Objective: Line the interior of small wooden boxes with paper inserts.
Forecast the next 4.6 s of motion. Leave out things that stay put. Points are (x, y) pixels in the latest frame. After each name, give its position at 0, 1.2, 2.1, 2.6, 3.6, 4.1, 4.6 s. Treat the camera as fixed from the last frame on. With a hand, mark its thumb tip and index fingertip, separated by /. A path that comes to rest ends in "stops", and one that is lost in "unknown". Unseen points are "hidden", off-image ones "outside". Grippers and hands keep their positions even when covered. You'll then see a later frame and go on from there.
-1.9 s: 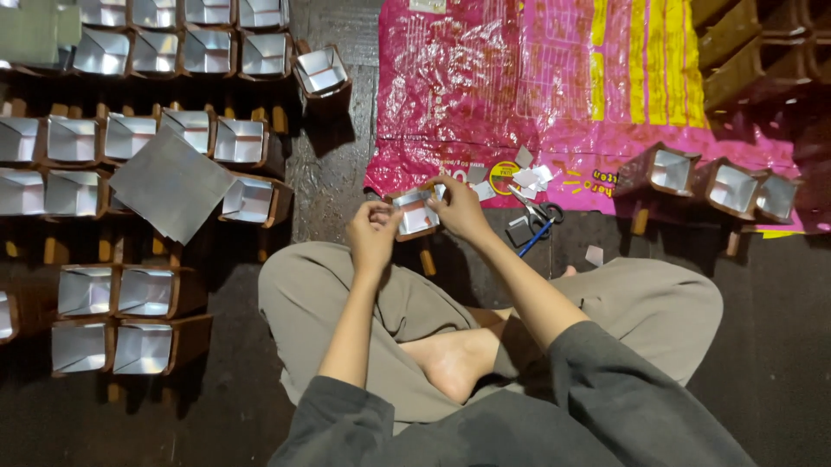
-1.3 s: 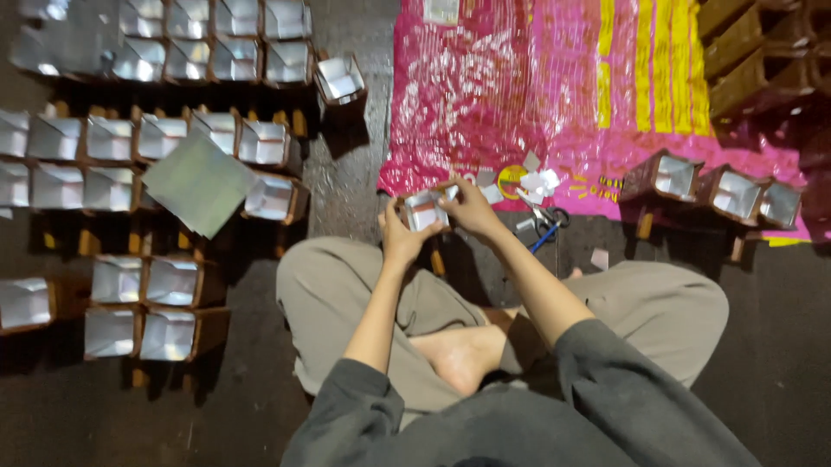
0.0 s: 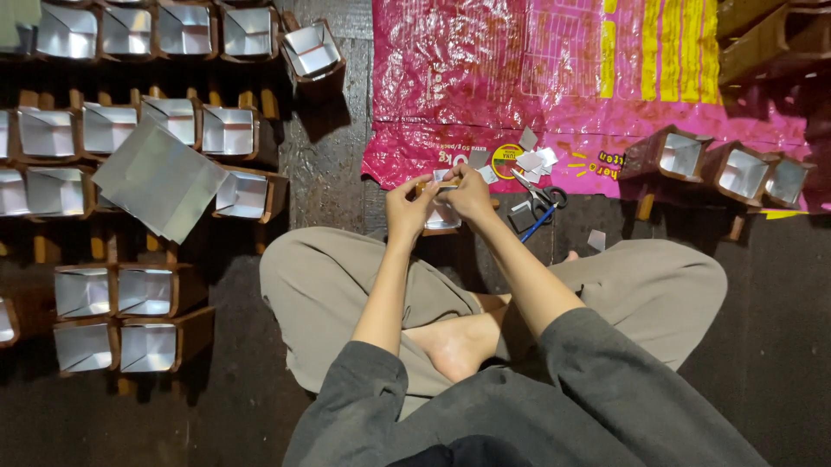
wooden box with silver lining: (441, 208) (454, 212) (546, 157) (613, 140) (627, 142) stops
wooden box with handle: (160, 345) (160, 345) (160, 345) (160, 345) (151, 338) (168, 346) (431, 195)
folded silver paper insert: (148, 348) (148, 348) (148, 348) (148, 348) (136, 343) (139, 369) (437, 196)
left hand: (439, 184)/(431, 174) (425, 208)/(415, 200) (426, 216)/(411, 193) (428, 215)/(417, 197) (198, 337)/(159, 334) (216, 360)/(184, 362) (446, 220)/(452, 210)
right hand: (437, 199)/(443, 180) (469, 215)/(465, 184) (528, 201)/(524, 190) (581, 187)/(579, 182) (567, 207)/(599, 189) (548, 206)/(554, 194) (504, 218)/(505, 206)

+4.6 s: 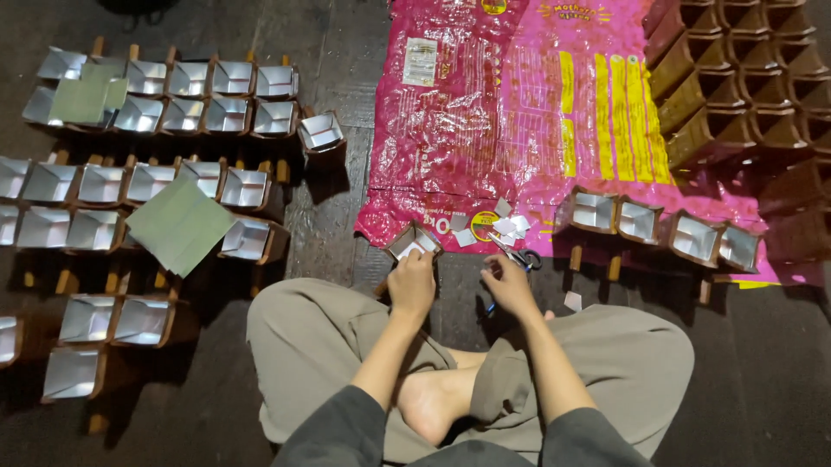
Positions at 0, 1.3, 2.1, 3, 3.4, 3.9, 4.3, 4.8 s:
folded silver paper insert: (417, 246) (417, 266) (449, 254) (438, 269) (441, 263) (435, 260) (442, 264) (448, 259)
left hand: (425, 269)/(430, 259) (413, 261)/(406, 250) (457, 273)/(454, 251) (460, 262)/(446, 262) (456, 261)/(442, 260) (451, 259)/(438, 257) (456, 262)/(446, 256) (452, 254)/(449, 249)
right hand: (482, 273)/(484, 263) (427, 252)/(427, 246) (475, 244)/(469, 243) (474, 247)/(477, 251) (472, 251)/(476, 254) (466, 249)/(471, 250) (476, 240)/(489, 225) (483, 240)/(470, 244)

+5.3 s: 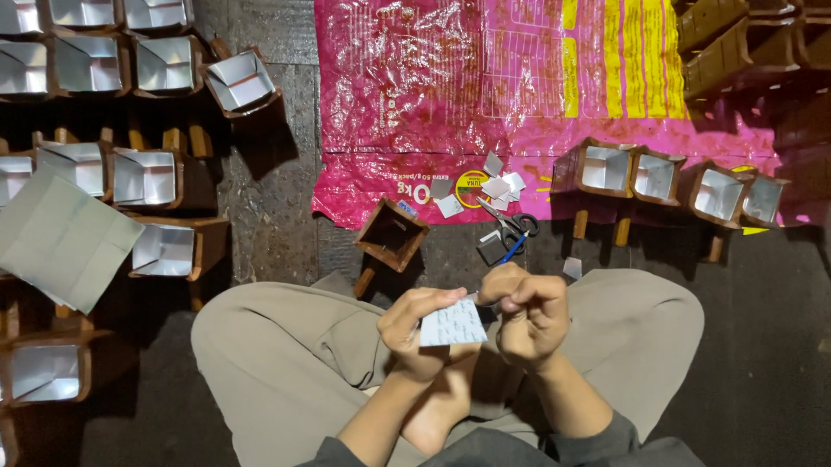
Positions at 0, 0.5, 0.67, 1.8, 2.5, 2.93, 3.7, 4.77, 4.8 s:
folded silver paper insert: (452, 322) (446, 303) (444, 301) (437, 291) (438, 283) (445, 290) (423, 265) (426, 258) (427, 258)
left hand: (488, 340)/(456, 300) (452, 288)/(442, 284) (447, 284)/(441, 280) (440, 284)/(433, 272) (435, 274)/(435, 262) (445, 282)/(426, 249) (432, 273)/(423, 250) (448, 256)/(431, 245) (448, 256)/(430, 245)
right hand: (513, 294)/(511, 305) (496, 272)/(503, 272) (485, 269)/(496, 273) (469, 255)/(479, 251) (469, 248)/(485, 246) (459, 277)/(460, 259) (459, 267)/(447, 260) (469, 239)/(478, 235) (469, 240)/(479, 236)

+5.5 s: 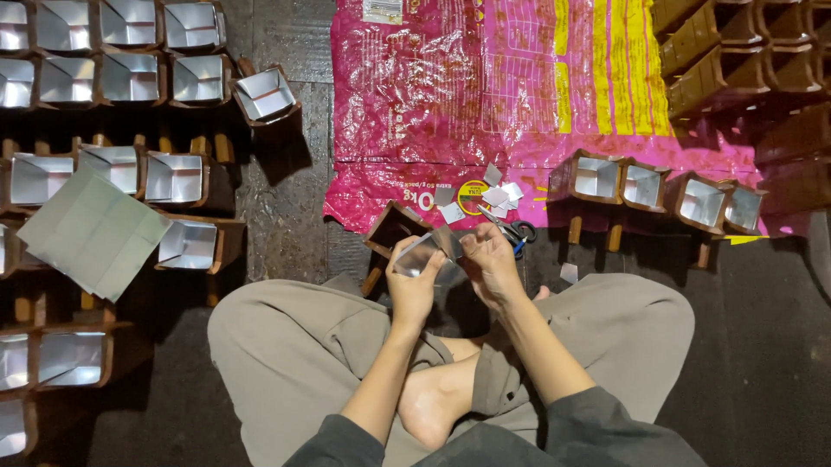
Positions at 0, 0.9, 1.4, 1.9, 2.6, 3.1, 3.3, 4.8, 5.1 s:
folded silver paper insert: (428, 256) (443, 289) (449, 297) (447, 296) (439, 283) (434, 280) (437, 278) (417, 261) (420, 260)
left hand: (446, 253)/(428, 240) (439, 271)/(436, 280) (445, 281)/(439, 285) (446, 275)/(440, 282) (437, 266)/(432, 273) (436, 265)/(428, 269) (437, 266)/(433, 263) (441, 266)/(429, 243) (442, 262)/(427, 241)
right hand: (465, 235)/(479, 234) (483, 259)/(463, 260) (492, 262)/(493, 260) (482, 262)/(487, 261) (471, 260)/(492, 255) (464, 257)/(481, 254) (480, 251)/(493, 229) (461, 254)/(462, 253) (467, 248)/(470, 248)

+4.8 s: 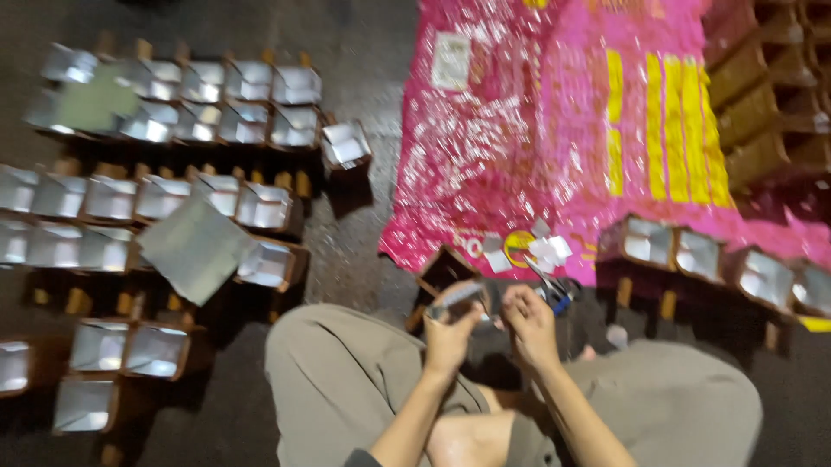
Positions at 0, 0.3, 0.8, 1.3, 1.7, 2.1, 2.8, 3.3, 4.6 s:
folded silver paper insert: (462, 301) (465, 300) (468, 300) (477, 299) (490, 315) (498, 338) (489, 337) (483, 329) (489, 322)
left hand: (485, 308)/(475, 285) (486, 304)/(474, 283) (486, 300)/(476, 283) (494, 304)/(486, 287) (493, 308)/(478, 320) (491, 318)/(482, 339) (495, 328)/(472, 340) (489, 321)/(467, 331) (498, 309)/(475, 284)
right hand: (505, 299)/(506, 299) (511, 294)/(514, 294) (508, 295)/(520, 290) (512, 289)/(520, 267) (525, 302)/(513, 303) (542, 311)/(538, 309) (520, 301)/(528, 299) (513, 298)/(525, 295) (497, 310)/(494, 305)

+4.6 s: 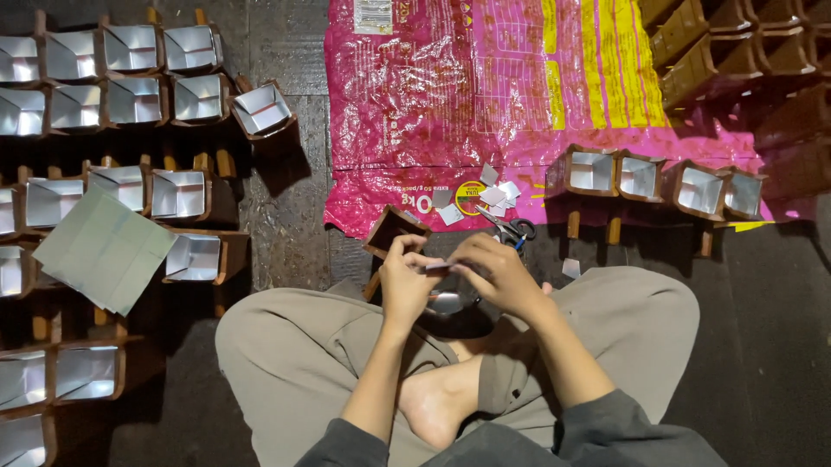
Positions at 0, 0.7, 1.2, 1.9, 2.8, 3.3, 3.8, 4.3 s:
folded silver paper insert: (444, 282) (432, 253) (432, 262) (428, 260) (436, 278) (433, 281) (437, 285) (440, 282)
left hand: (452, 266)/(426, 245) (454, 262)/(445, 252) (460, 263)/(450, 262) (447, 264)/(442, 262) (453, 278)/(444, 269) (443, 280)/(431, 276) stops
right hand: (449, 268)/(447, 263) (471, 240)/(463, 241) (480, 236)/(478, 238) (469, 246)/(473, 243) (463, 246)/(459, 247) (472, 253)/(456, 255) (460, 249)/(464, 250) (456, 250)/(464, 246)

